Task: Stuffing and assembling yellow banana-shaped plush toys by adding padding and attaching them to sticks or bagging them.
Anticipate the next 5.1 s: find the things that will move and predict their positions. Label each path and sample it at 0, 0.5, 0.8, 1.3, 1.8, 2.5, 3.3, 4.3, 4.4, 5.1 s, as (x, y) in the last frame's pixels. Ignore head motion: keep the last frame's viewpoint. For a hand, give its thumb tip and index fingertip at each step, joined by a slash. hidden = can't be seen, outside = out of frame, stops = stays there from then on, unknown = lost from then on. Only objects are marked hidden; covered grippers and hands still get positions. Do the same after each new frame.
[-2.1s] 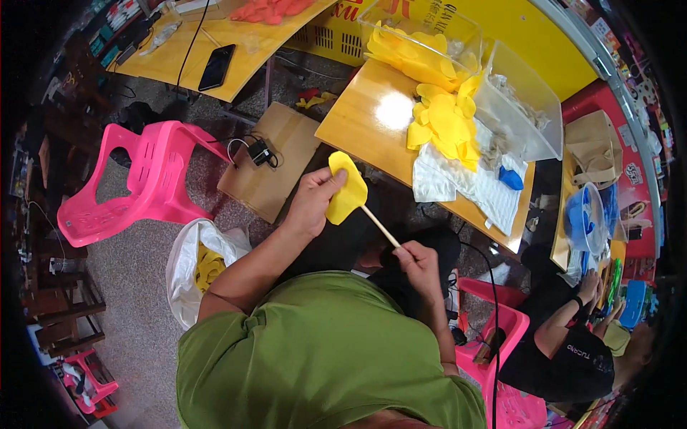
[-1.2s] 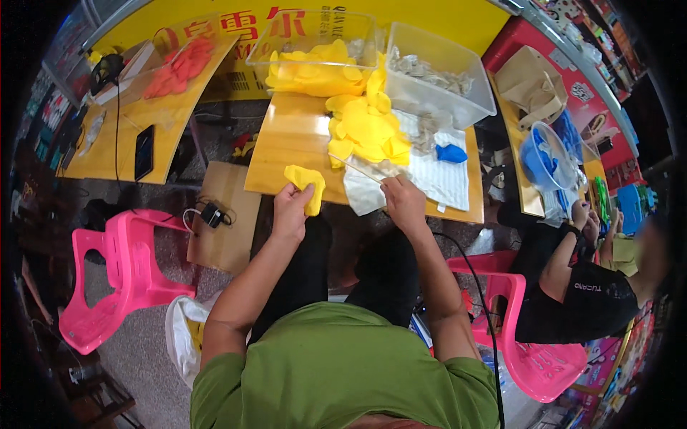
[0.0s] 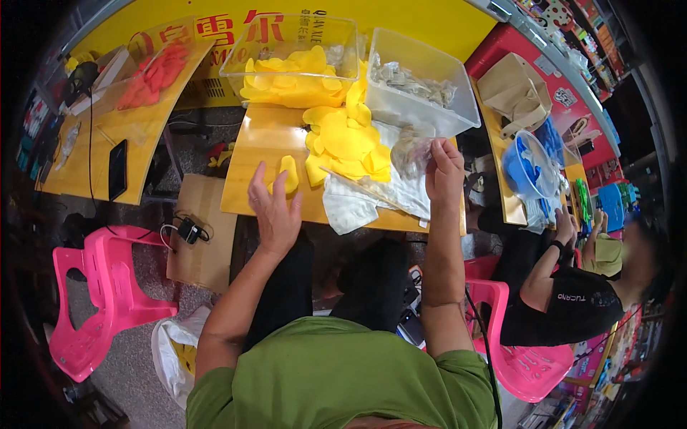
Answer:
yellow banana-shaped plush cover: (287, 175) (287, 175) (287, 175) (287, 175) (287, 175) (287, 175) (287, 175) (293, 183) (294, 184) (309, 218)
small clear bag of filling: (412, 153) (370, 235) (341, 253) (310, 275) (285, 293) (290, 287) (301, 297) (339, 219) (337, 216) (330, 215)
left hand: (297, 196)/(287, 174) (351, 229)/(356, 214) (341, 248)/(338, 234) (299, 277)/(304, 262) (283, 287)/(282, 284) (285, 282)/(288, 267) (299, 291)/(292, 285) (294, 182)/(289, 181) (294, 183)/(290, 183) (301, 224)/(292, 226)
right hand: (435, 141)/(428, 143) (396, 199)/(383, 203) (344, 258)/(346, 236) (325, 275)/(318, 269) (301, 285)/(296, 286) (299, 303)/(298, 299) (306, 307)/(303, 293) (332, 217)/(332, 213) (329, 213)/(331, 208) (320, 220)/(325, 207)

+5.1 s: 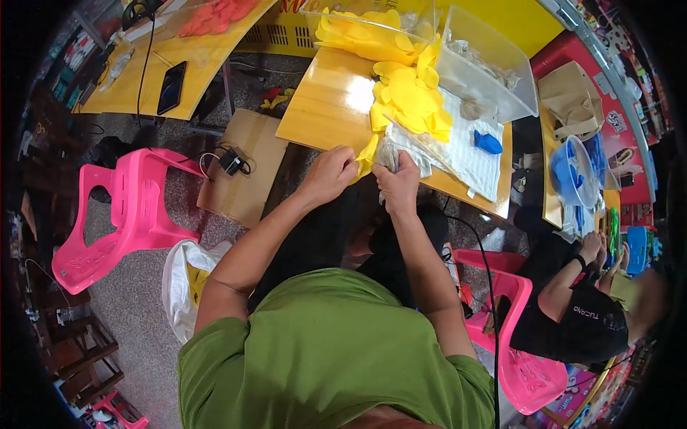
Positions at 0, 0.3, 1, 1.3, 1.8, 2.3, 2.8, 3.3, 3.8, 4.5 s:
yellow banana-shaped plush cover: (366, 158) (358, 167) (373, 163) (374, 169) (361, 174) (357, 177) (354, 177) (358, 182) (347, 184) (342, 197)
small clear bag of filling: (386, 160) (378, 174) (369, 181) (377, 186) (373, 208) (370, 202) (358, 204) (366, 217) (358, 212) (360, 229)
left hand: (356, 163)/(346, 164) (354, 170)/(346, 171) (362, 182)/(354, 177) (363, 187)/(355, 184) (360, 196)/(354, 195) (358, 201)/(355, 196) (354, 191)/(347, 191) (363, 200)/(354, 187) (347, 190)/(340, 189) (347, 193)/(350, 192)
right hand: (374, 164)/(381, 153) (375, 170)/(372, 164) (372, 184)/(373, 175) (368, 182)/(377, 186) (375, 195)/(367, 196) (372, 194)/(376, 186) (368, 204)/(370, 190) (373, 197)/(375, 194) (354, 211)/(360, 202) (361, 212)/(358, 208)

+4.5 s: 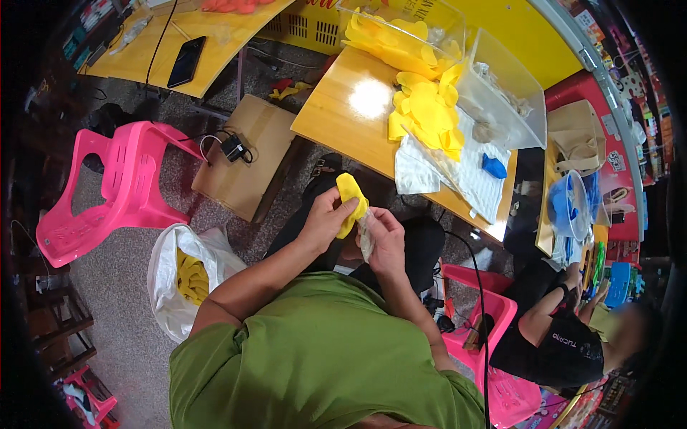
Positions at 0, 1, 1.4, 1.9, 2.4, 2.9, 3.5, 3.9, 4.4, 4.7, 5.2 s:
yellow banana-shaped plush cover: (352, 202) (356, 208) (355, 213) (356, 222) (352, 213) (346, 206) (353, 206) (356, 206) (357, 215) (356, 211) (362, 211)
small clear bag of filling: (365, 235) (359, 240) (360, 243) (365, 244) (365, 238) (364, 227) (357, 232) (360, 235) (349, 232) (354, 235) (356, 235)
left hand: (356, 198)/(358, 197) (362, 208)/(370, 213) (364, 223)/(371, 223) (365, 218)/(364, 215) (357, 214)/(359, 207) (353, 211)/(354, 202) (355, 213)/(364, 202) (358, 217)/(367, 202) (350, 212)/(357, 212) (352, 217)/(359, 214) (351, 219)/(365, 212)
right hand: (368, 219)/(365, 214) (363, 225)/(367, 216) (362, 223)/(364, 214) (365, 220)/(370, 216) (363, 237)/(364, 226) (367, 236)/(372, 216) (371, 226)/(373, 221) (373, 221)/(375, 217) (376, 224)/(380, 221) (365, 223)/(370, 222) (366, 230)/(367, 234)

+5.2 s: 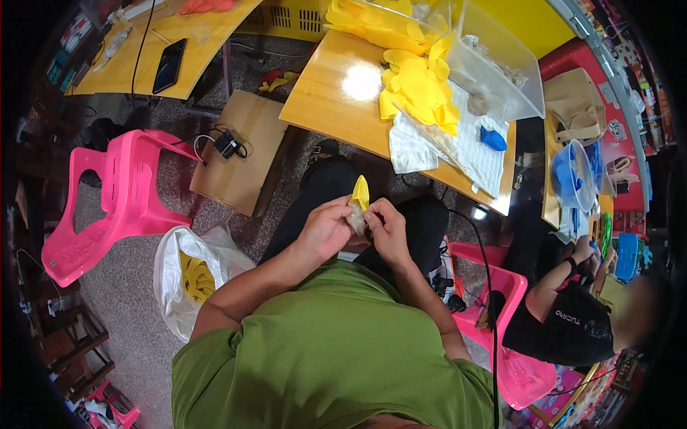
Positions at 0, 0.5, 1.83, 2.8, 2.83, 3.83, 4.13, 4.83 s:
yellow banana-shaped plush cover: (361, 195) (367, 201) (329, 200) (327, 187) (328, 187) (328, 182) stops
small clear bag of filling: (356, 220) (347, 207) (343, 208) (330, 210) (331, 210) hidden hidden (330, 191)
left hand: (350, 204)/(364, 196) (352, 211)/(361, 193) (330, 212)/(324, 208) (320, 195)/(320, 198) (320, 195)/(321, 197) (324, 194)/(319, 192) (323, 193)/(319, 192) (321, 188)/(319, 189)
right hand: (366, 214)/(368, 217) (369, 220)/(373, 213) (348, 201)/(347, 197) (336, 210)/(334, 200) (337, 210)/(334, 200) (338, 196)/(344, 195) (333, 200)/(335, 198) (336, 189)/(344, 185)

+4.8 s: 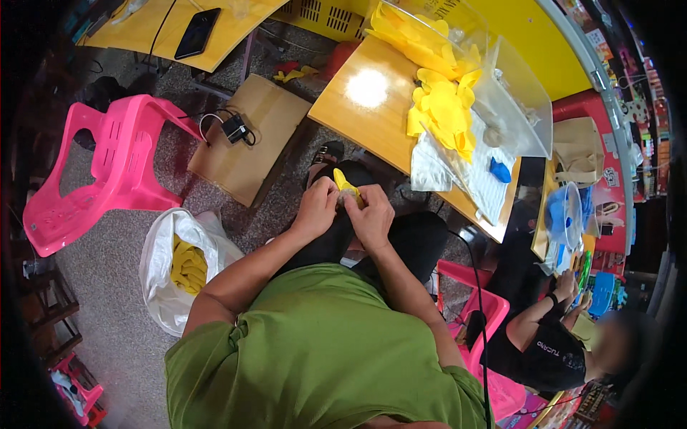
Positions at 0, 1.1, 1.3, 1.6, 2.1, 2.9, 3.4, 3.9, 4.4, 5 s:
yellow banana-shaped plush cover: (345, 184) (350, 194) (352, 202) (354, 200) (349, 195) (350, 193) (357, 204) (359, 213) (376, 210) (366, 216)
small clear bag of filling: (345, 196) (345, 190) (346, 192) (347, 195) (348, 194) (362, 195) (374, 198) hidden hidden hidden
left hand: (335, 191)/(332, 192) (336, 181)/(336, 187) (338, 185)/(334, 188) (339, 196)/(333, 195) (337, 196)/(332, 195) (337, 188)/(333, 183) (349, 210)/(354, 187) (353, 215)/(358, 202) (363, 217)/(363, 194) (367, 210)/(368, 209)
right hand: (351, 195)/(360, 193) (349, 202)/(358, 189) (353, 208)/(357, 196) (359, 212)/(359, 202) (353, 213)/(349, 197) (354, 208)/(359, 190) (369, 214)/(378, 189) (373, 219)/(374, 213) (390, 213)/(394, 218) (382, 216)/(387, 217)

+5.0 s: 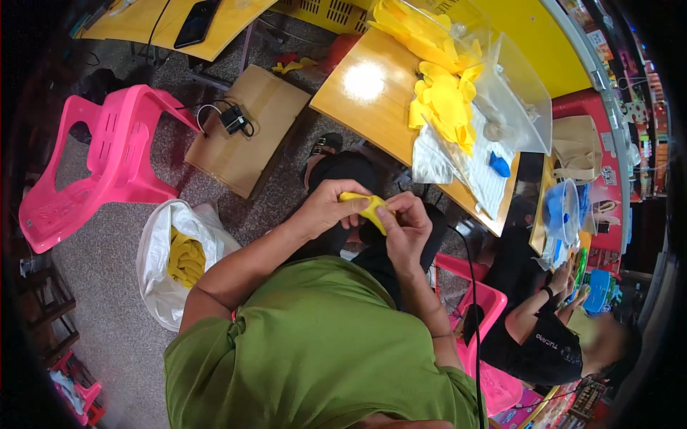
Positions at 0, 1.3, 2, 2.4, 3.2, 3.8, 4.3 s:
yellow banana-shaped plush cover: (368, 207) (362, 194) (361, 214) (361, 217) (377, 213) (359, 227) (298, 200)
left hand: (369, 201)/(370, 201) (307, 188)/(306, 172) (358, 219)/(361, 207) (363, 223)/(363, 213) (368, 188)/(374, 190) (370, 249)/(371, 217) (293, 199)/(294, 204)
right hand: (384, 207)/(389, 209) (375, 203)/(375, 199) (375, 220)/(382, 210) (369, 228)/(378, 225) (392, 209)/(389, 216) (370, 221)/(372, 223) (375, 210)/(373, 213)

